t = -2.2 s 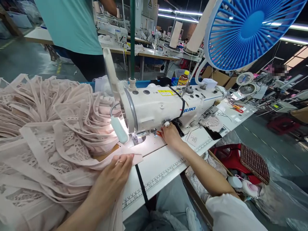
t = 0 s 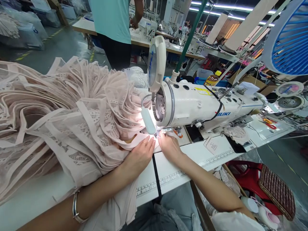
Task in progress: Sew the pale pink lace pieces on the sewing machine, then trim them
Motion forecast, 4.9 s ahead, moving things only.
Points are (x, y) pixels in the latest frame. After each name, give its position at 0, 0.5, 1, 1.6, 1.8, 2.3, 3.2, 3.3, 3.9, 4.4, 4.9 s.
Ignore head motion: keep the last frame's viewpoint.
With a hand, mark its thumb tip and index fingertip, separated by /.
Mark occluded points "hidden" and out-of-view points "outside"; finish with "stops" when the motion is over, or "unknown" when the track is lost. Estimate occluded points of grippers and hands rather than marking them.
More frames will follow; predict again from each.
pale pink lace piece: (100, 133) (101, 134) (102, 135) (95, 133) (95, 132) (94, 132) (93, 129) stops
left hand: (148, 149)/(154, 140) (150, 153)/(158, 143) (153, 151)/(160, 144) (155, 149)/(160, 142) (154, 149)/(160, 141) (154, 147)/(159, 140) (152, 144)/(158, 138) (149, 144)/(154, 143) (148, 141)/(153, 140) (153, 145)/(155, 146) (152, 145)/(154, 145)
right hand: (161, 137)/(161, 138) (162, 140)/(161, 141) (162, 146)/(157, 139) (164, 139)/(156, 136) (165, 139)/(157, 135) (166, 139)/(156, 135) (166, 139)/(157, 135) (167, 138)/(156, 135) (167, 140)/(157, 136) (160, 141)/(160, 144) (161, 139)/(160, 142)

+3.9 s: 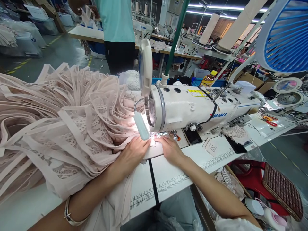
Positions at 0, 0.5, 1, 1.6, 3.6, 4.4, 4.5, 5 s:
pale pink lace piece: (86, 133) (86, 134) (86, 136) (86, 134) (89, 127) (89, 128) (89, 127) (86, 128)
left hand: (144, 146)/(149, 144) (150, 150)/(151, 151) (148, 150)/(151, 150) (147, 149)/(148, 150) (145, 137)/(148, 136) (148, 142)/(150, 135) stops
right hand: (165, 144)/(153, 140) (157, 146)/(157, 148) (157, 144)/(156, 147) (163, 147)/(154, 148) (163, 142)/(157, 140) (163, 141)/(156, 140) (163, 143)/(155, 140) (163, 143)/(154, 138)

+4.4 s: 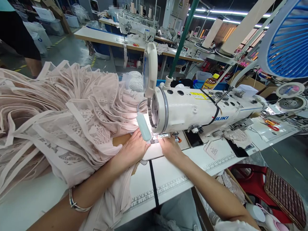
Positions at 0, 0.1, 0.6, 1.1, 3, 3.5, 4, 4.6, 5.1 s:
pale pink lace piece: hidden hidden hidden hidden (85, 138) (87, 139) (89, 140) (94, 136) (93, 137)
left hand: (150, 143)/(151, 137) (149, 143)/(151, 136) (148, 143)/(149, 136) (148, 143)/(148, 135) (133, 158)/(143, 151) unknown
right hand: (164, 142)/(157, 142) (164, 144)/(156, 141) (164, 144)/(155, 139) (162, 146)/(155, 141) (166, 138)/(166, 141) unknown

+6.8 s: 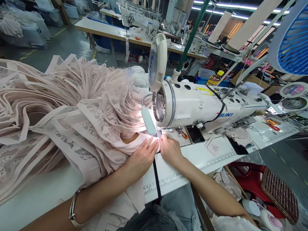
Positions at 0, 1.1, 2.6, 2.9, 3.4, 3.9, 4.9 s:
pale pink lace piece: (101, 132) (100, 130) (96, 130) (96, 126) stops
left hand: (149, 153)/(158, 144) (155, 150)/(161, 143) (154, 145)/(159, 138) (149, 143)/(152, 143) (150, 140)/(153, 141) (152, 145)/(156, 144) (153, 144)/(154, 146)
right hand: (162, 141)/(161, 141) (164, 140)/(157, 136) (166, 139)/(157, 136) (165, 138)/(156, 136) (166, 141)/(156, 136) (160, 142)/(160, 143) (165, 143)/(158, 142)

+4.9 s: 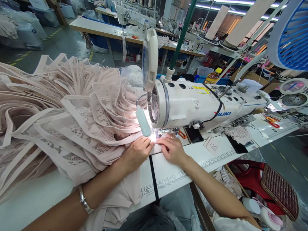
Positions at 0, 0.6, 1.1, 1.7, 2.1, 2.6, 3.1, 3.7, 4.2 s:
left hand: (150, 145)/(152, 147) (143, 145)/(152, 144) (146, 144)/(152, 141) (149, 142)/(150, 137) (149, 142)/(147, 136) (146, 135)/(146, 138) stops
right hand: (163, 144)/(156, 143) (162, 142)/(156, 147) (162, 142)/(155, 143) (164, 142)/(153, 136) (164, 141)/(155, 136) (163, 139)/(156, 138) (165, 140)/(155, 135) stops

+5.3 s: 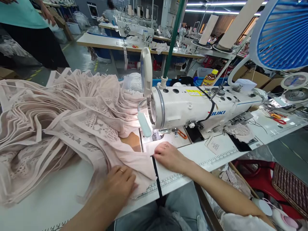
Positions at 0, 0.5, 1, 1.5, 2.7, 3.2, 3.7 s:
pale pink lace piece: (100, 140) (97, 128) (99, 131) (97, 129) (102, 135) (105, 136) (105, 135)
left hand: (132, 176)/(130, 183) (146, 155)/(152, 149) (148, 157)/(156, 157) (147, 147)/(154, 144) (145, 147)/(152, 140) (151, 154)/(158, 145) (150, 149)/(155, 146)
right hand: (154, 160)/(155, 159) (179, 128)/(179, 128) (173, 135)/(172, 134) (166, 143)/(165, 143) (160, 141)/(161, 141) (161, 142)/(161, 143) (159, 148)/(157, 141)

